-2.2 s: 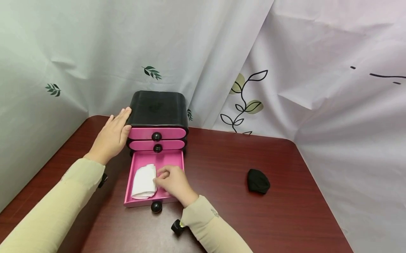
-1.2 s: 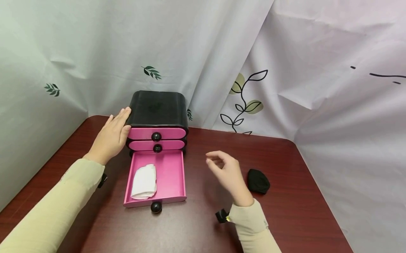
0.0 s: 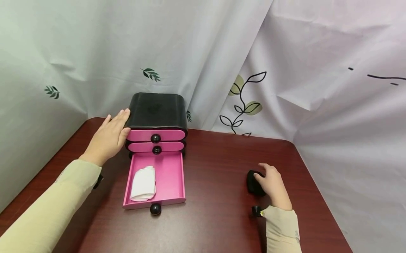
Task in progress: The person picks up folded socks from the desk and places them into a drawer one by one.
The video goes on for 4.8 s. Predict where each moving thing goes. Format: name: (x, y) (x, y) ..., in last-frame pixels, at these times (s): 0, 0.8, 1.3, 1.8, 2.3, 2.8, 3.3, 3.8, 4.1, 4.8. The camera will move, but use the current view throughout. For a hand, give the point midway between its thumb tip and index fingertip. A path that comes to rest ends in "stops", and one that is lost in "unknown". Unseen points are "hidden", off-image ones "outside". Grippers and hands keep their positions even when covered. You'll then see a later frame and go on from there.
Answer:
folded black sock: (255, 183) (256, 182) (256, 182) (251, 180) (247, 175) (239, 170) (226, 169) (206, 171) (193, 170) (173, 173)
right hand: (256, 170) (259, 178) (258, 181) (255, 178) (252, 171) (243, 166) (230, 166) (208, 166) (196, 166) (176, 168)

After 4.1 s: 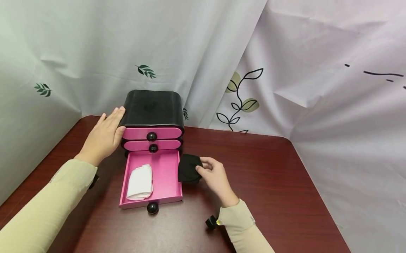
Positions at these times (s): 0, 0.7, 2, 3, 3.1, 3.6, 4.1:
folded black sock: (190, 169) (170, 172) (164, 177) stops
right hand: (193, 165) (173, 166) (169, 174) (155, 209) (153, 213) (146, 217) (148, 210)

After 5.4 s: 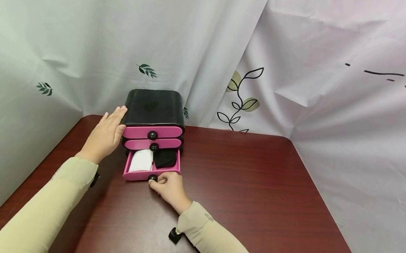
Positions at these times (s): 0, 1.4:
pink drawer with black knob: (152, 164) (154, 155)
right hand: (147, 186) (151, 167)

